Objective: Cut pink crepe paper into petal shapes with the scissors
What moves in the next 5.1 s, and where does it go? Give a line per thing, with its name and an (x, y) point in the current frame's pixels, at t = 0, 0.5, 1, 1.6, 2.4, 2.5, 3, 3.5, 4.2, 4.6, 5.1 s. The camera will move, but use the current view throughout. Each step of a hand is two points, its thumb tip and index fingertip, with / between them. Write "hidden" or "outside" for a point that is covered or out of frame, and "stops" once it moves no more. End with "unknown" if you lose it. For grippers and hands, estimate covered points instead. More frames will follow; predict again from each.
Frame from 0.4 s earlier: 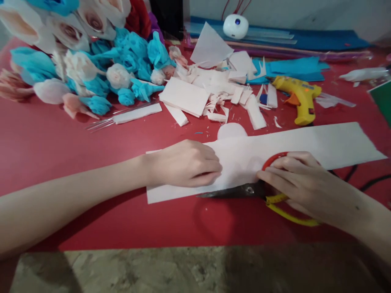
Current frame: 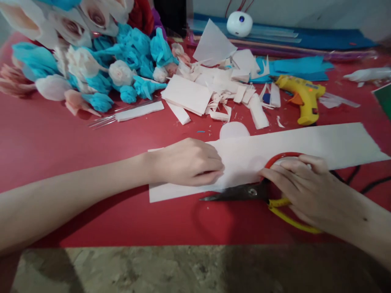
scissors with red and yellow handles: (264, 193) (254, 191) (256, 193) (243, 191) (232, 195) (233, 195) (231, 200) (224, 200) (241, 199) (262, 201) (259, 200)
pale pink crepe paper strip: (265, 153) (264, 150) (263, 150) (263, 150) (263, 151) (263, 151) (263, 153) (262, 153) (280, 154) (294, 155) (292, 155)
round pale pink paper piece: (235, 133) (235, 133) (235, 133) (235, 133) (235, 133) (235, 133) (235, 133) (235, 133) (247, 132) (257, 133) (257, 133)
left hand: (221, 173)/(214, 176) (220, 173)/(215, 175) (220, 173)/(213, 176) (222, 172)/(211, 174) (222, 171)/(210, 174) (222, 170)/(210, 174) (220, 170)/(211, 174) (221, 171)/(211, 174) (222, 172)/(206, 173) (220, 180)/(207, 179) (218, 177)/(210, 178)
right hand: (287, 183)/(260, 170) (273, 178)/(251, 171) (278, 182)/(253, 170) (259, 178)/(244, 173) (249, 181)/(234, 173) (248, 181)/(233, 174) (251, 188)/(233, 178) (237, 183)/(228, 181) (250, 187)/(233, 182) (276, 188)/(252, 181) (286, 190)/(255, 181)

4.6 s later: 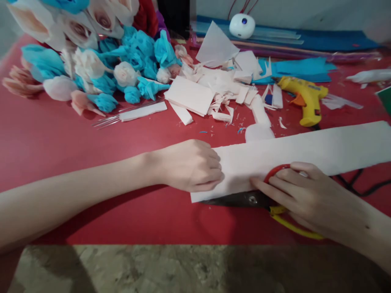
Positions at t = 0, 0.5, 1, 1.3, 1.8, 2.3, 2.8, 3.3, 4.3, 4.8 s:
scissors with red and yellow handles: (265, 201) (262, 201) (260, 200) (253, 198) (254, 199) (256, 209) (281, 123) (228, 90) (232, 91) (232, 91)
pale pink crepe paper strip: (296, 156) (294, 156) (292, 155) (291, 154) (288, 153) (290, 157) (297, 163) (273, 167) (286, 165) (317, 171)
round pale pink paper piece: (259, 134) (259, 133) (259, 133) (259, 133) (259, 133) (259, 133) (259, 133) (247, 138) stops
left hand: (222, 180)/(209, 179) (220, 177)/(212, 178) (220, 178)/(211, 179) (220, 178)/(210, 178) (220, 178)/(211, 178) (219, 178)/(210, 178) (226, 182)/(220, 178) (219, 201)/(213, 194) (209, 200)/(211, 213) (224, 220)/(205, 223)
right hand: (278, 189)/(254, 182) (288, 191)/(257, 182) (286, 190)/(255, 181) (279, 189)/(250, 180) (276, 184)/(253, 185) (280, 194)/(253, 194) (286, 131)/(288, 115) (236, 96)/(237, 83) (339, 160)/(312, 173) outside

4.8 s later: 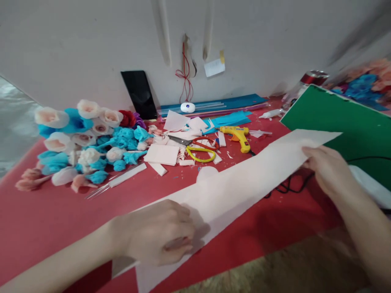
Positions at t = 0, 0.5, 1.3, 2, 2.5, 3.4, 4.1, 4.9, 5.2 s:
pale pink crepe paper strip: (244, 186) (237, 194) (228, 196) (227, 197) (226, 199) (227, 198) (223, 199) (225, 198) (230, 200)
left hand: (192, 244)/(177, 251) (194, 235)/(187, 244) (165, 233)/(179, 229) (164, 234)/(175, 232) (164, 235)/(176, 232) (156, 240)/(165, 241) (158, 235)/(173, 231) (158, 244)/(174, 238) (171, 251)/(188, 239)

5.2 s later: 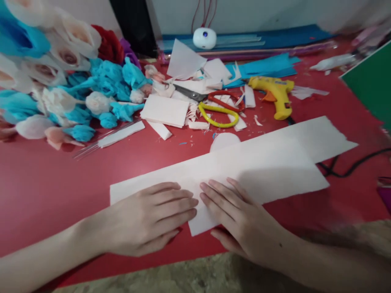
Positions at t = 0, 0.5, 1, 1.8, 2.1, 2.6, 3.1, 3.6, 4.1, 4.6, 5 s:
pale pink crepe paper strip: (257, 179) (251, 190) (252, 188) (254, 184) (248, 185) (185, 205) (177, 204) (184, 202) (185, 211) stops
left hand: (177, 225)/(198, 216) (177, 222)/(199, 217) (179, 221)/(199, 216) (192, 213)/(210, 207) (188, 219)/(200, 213) (88, 235)/(125, 230) (85, 233)/(120, 224) (118, 225)/(151, 216) (220, 194)/(234, 186) stops
right hand: (215, 226)/(201, 196) (262, 194)/(263, 160) (277, 179)/(283, 147) (281, 178)/(287, 147) (278, 181)/(290, 148) (252, 216)/(240, 184) (239, 222)/(227, 194) (263, 203)/(242, 183) (265, 196)/(243, 180) (280, 196)/(263, 195) (280, 208)/(268, 210)

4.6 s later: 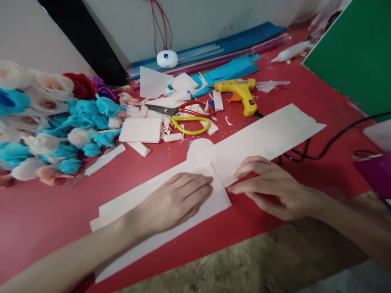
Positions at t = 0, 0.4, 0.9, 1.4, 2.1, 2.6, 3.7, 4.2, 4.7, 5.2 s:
pale pink crepe paper strip: (166, 220) (166, 220) (167, 218) (166, 218) (167, 217) (167, 216) (168, 215) stops
left hand: (199, 200)/(211, 188) (200, 200)/(212, 190) (199, 200)/(211, 190) (200, 199)/(211, 190) (199, 199)/(211, 189) (199, 199)/(211, 190) (203, 208)/(220, 205) (206, 210)/(230, 201) (197, 211)/(226, 199) (197, 211)/(222, 199)
right hand: (249, 190)/(233, 192) (250, 201)/(239, 206) (248, 203)/(241, 205) (249, 208)/(245, 212) (251, 214)/(248, 215) (222, 186)/(219, 186) (231, 179)/(228, 183) (234, 185)/(236, 192) (240, 203)/(247, 209) (239, 201)/(236, 202)

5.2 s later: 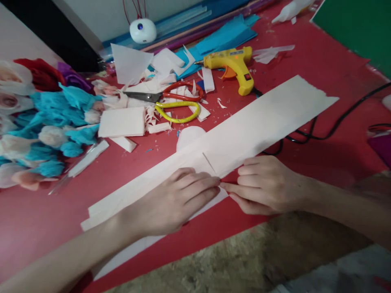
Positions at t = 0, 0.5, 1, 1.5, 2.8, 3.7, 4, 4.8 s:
pale pink crepe paper strip: (159, 212) (159, 212) (159, 212) (158, 218) (137, 233) (111, 250) (95, 261) (94, 260)
left hand: (191, 205)/(217, 191) (198, 204)/(219, 201) (190, 194)/(214, 179) (183, 189)/(206, 159) (183, 171)/(182, 155) (137, 190)/(159, 201) (138, 195)/(159, 202) (111, 173)/(132, 181)
right hand: (233, 193)/(231, 193) (231, 202)/(228, 199) (230, 202)/(225, 202) (230, 203)/(225, 204) (221, 190)/(204, 191) (217, 188)/(230, 208) (195, 215)/(179, 205) (184, 203)/(169, 193)

